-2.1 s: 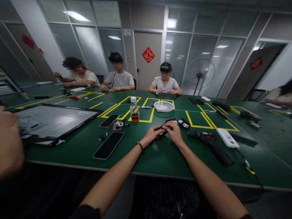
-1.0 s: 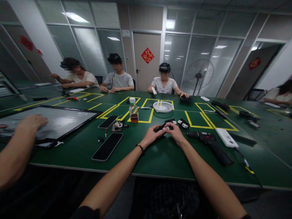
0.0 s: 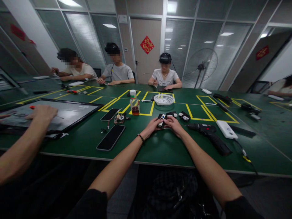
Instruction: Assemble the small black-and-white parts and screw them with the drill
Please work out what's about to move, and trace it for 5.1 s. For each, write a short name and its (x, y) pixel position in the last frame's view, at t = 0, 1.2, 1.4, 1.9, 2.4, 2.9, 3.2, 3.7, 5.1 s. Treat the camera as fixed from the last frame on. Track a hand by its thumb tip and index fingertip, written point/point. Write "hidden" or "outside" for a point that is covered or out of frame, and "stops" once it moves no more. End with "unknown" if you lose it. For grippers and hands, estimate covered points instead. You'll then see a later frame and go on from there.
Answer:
small black-and-white part: (162, 120) (162, 122) (162, 122) (162, 122) (157, 115) stops
small black-and-white part: (184, 116) (184, 116) (184, 116) (184, 116) (184, 116) (184, 116) (184, 116) (185, 115) (166, 126)
left hand: (163, 120)/(164, 119) (163, 121)/(163, 121) (162, 121)/(162, 119) (163, 120)/(161, 118) (161, 117)/(156, 110) (162, 116)/(159, 110) (160, 113)/(156, 106) (161, 117)/(160, 112) (167, 126)/(168, 126)
right hand: (165, 121)/(166, 118) (166, 121)/(166, 119) (165, 121)/(166, 118) (166, 121)/(167, 118) (177, 126)/(177, 121) (191, 129)/(190, 124) (193, 118)/(194, 115) (184, 116)/(188, 115) (188, 123)/(188, 119)

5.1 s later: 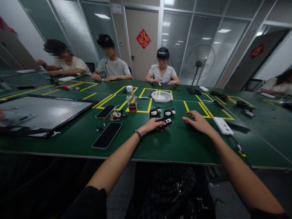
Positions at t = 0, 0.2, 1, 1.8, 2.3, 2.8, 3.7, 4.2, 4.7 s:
small black-and-white part: (165, 123) (160, 115) stops
black cordless drill: (193, 122) (195, 123) (210, 124) (198, 136) stops
left hand: (166, 123)/(167, 123) (161, 115)/(162, 116) (159, 114)/(158, 113) (162, 120)/(157, 113) stops

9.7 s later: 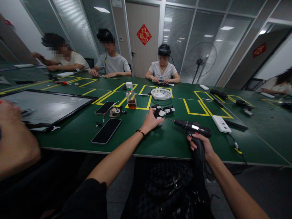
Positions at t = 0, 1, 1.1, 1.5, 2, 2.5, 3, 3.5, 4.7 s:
small black-and-white part: (160, 114) (160, 114) (160, 114) (160, 114) (160, 114) (160, 114) (160, 114) (160, 114) (164, 118)
black cordless drill: (196, 133) (196, 133) (196, 133) (196, 133) (197, 133) (196, 133) (196, 133) (196, 134) (202, 127)
left hand: (163, 119)/(157, 111) (163, 119)/(156, 110) (163, 119)/(157, 110) (163, 119)/(157, 111) (164, 119)/(157, 110) (163, 119)/(157, 110) (163, 119)/(156, 110) (164, 119)/(157, 110) (163, 126)/(166, 113)
right hand: (194, 136)/(192, 138) (194, 136)/(192, 138) (194, 136)/(191, 138) (194, 136)/(192, 137) (194, 135)/(192, 138) (194, 135)/(193, 138) (194, 135)/(192, 138) (194, 136)/(192, 138) (200, 124)/(199, 129)

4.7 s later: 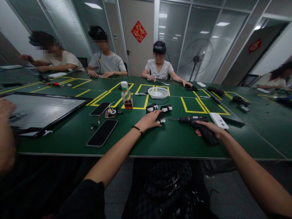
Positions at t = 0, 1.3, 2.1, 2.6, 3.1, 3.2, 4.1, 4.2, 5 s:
small black-and-white part: (161, 118) (155, 116) (155, 111) (155, 112) (155, 112) (155, 113) (153, 114) stops
left hand: (161, 126)/(163, 112) (156, 121)/(154, 112) (156, 111)/(157, 110) (157, 114)/(156, 112) (158, 118)/(154, 110) (158, 117)/(155, 111) (153, 112)/(155, 113) (152, 111)/(155, 113) (157, 115)/(157, 113)
right hand: (198, 122)/(197, 127) (162, 128)/(160, 127) (163, 109)/(162, 106) (160, 112)/(158, 110) (160, 115)/(162, 113) (160, 115)/(162, 114) (162, 112)/(161, 112) (162, 112)/(161, 111) (160, 114)/(157, 111)

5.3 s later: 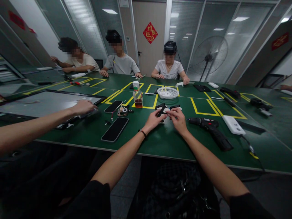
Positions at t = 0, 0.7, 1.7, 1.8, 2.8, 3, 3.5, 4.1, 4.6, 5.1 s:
small black-and-white part: (163, 113) (154, 109) (161, 113) stops
left hand: (167, 115)/(165, 110) (156, 108)/(156, 108) (163, 112)/(162, 112) stops
right hand: (170, 114)/(167, 112) (164, 116)/(163, 115) (173, 122)/(172, 123) (175, 122)/(173, 123) (169, 114)/(168, 114) stops

